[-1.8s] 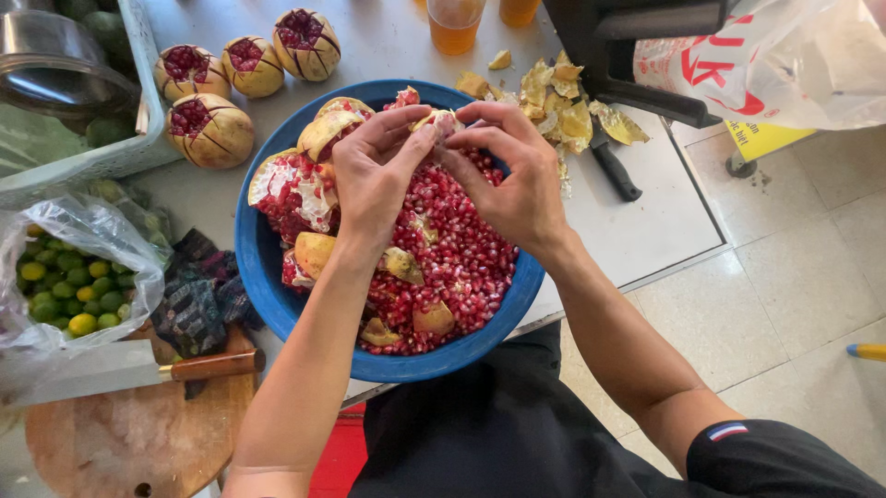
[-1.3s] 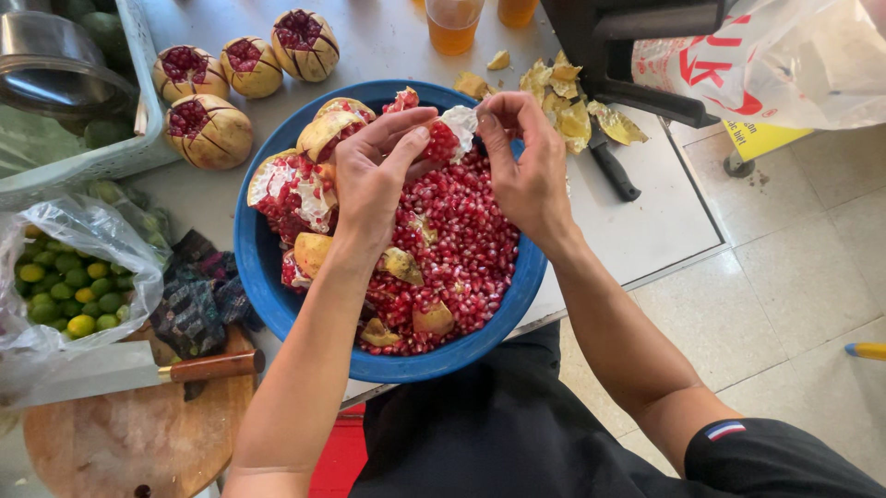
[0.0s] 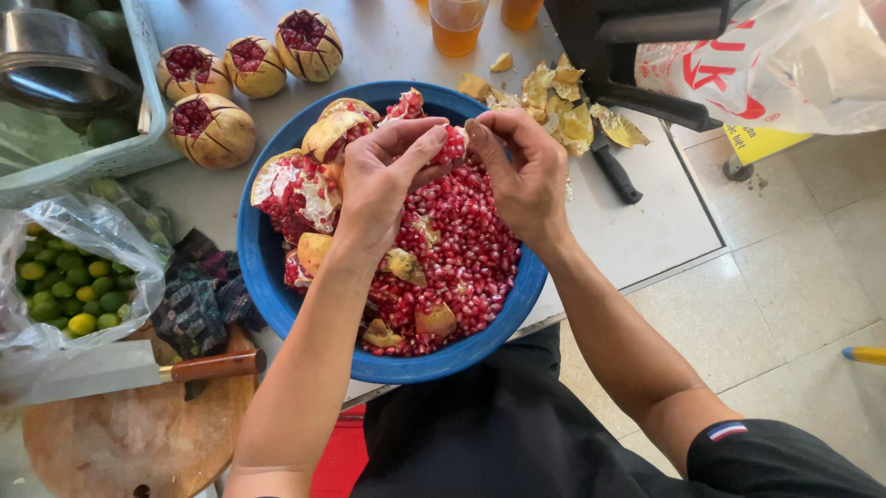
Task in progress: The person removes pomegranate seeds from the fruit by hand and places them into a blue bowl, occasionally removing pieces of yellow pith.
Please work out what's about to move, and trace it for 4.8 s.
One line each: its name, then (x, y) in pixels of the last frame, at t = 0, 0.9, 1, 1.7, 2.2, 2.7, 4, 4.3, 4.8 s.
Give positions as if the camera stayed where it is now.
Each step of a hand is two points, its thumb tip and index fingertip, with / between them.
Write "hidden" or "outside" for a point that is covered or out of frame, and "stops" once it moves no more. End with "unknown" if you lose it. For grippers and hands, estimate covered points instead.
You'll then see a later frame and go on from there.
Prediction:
left hand: (433, 133)/(443, 122) (443, 134)/(449, 115) (448, 144)/(449, 121) (440, 136)/(450, 114) (445, 143)/(450, 119) (439, 149)/(446, 126) (436, 141)/(444, 124) (433, 136)/(441, 117) (438, 143)/(447, 121)
right hand: (474, 131)/(474, 125) (482, 127)/(468, 135) (484, 125)/(472, 131) (531, 98)/(533, 90) (543, 104)/(538, 97) (482, 122)/(461, 140) (469, 142)/(457, 152) (478, 139)/(458, 151) (474, 136)/(463, 133)

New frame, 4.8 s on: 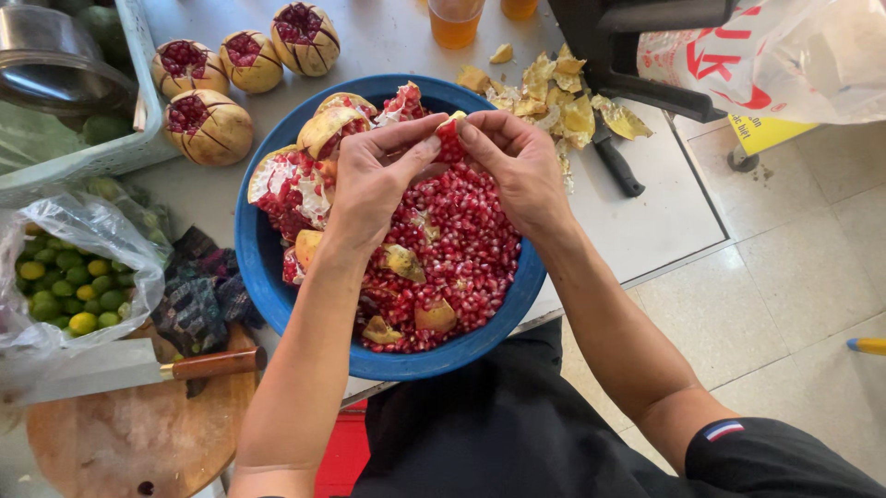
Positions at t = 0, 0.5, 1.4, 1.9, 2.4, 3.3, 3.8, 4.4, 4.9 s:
small pomegranate chunk: (450, 137) (451, 147) (445, 144) (446, 148) (441, 143) (435, 141) (433, 133) (428, 144) (434, 149)
left hand: (433, 138)/(443, 115) (432, 140)/(440, 127) (445, 162)/(442, 117) (445, 163)/(449, 118) (439, 159)/(439, 112) (434, 148)/(434, 119) (439, 147)/(439, 121) (441, 150)/(435, 134) (439, 149)/(435, 131)
right hand: (470, 130)/(459, 127) (467, 129)/(457, 127) (466, 132)/(459, 134) (466, 132)/(458, 142) (443, 149)/(444, 126) (455, 138)/(445, 122) (448, 131)/(446, 115) (445, 138)/(441, 124) (468, 119)/(448, 125)

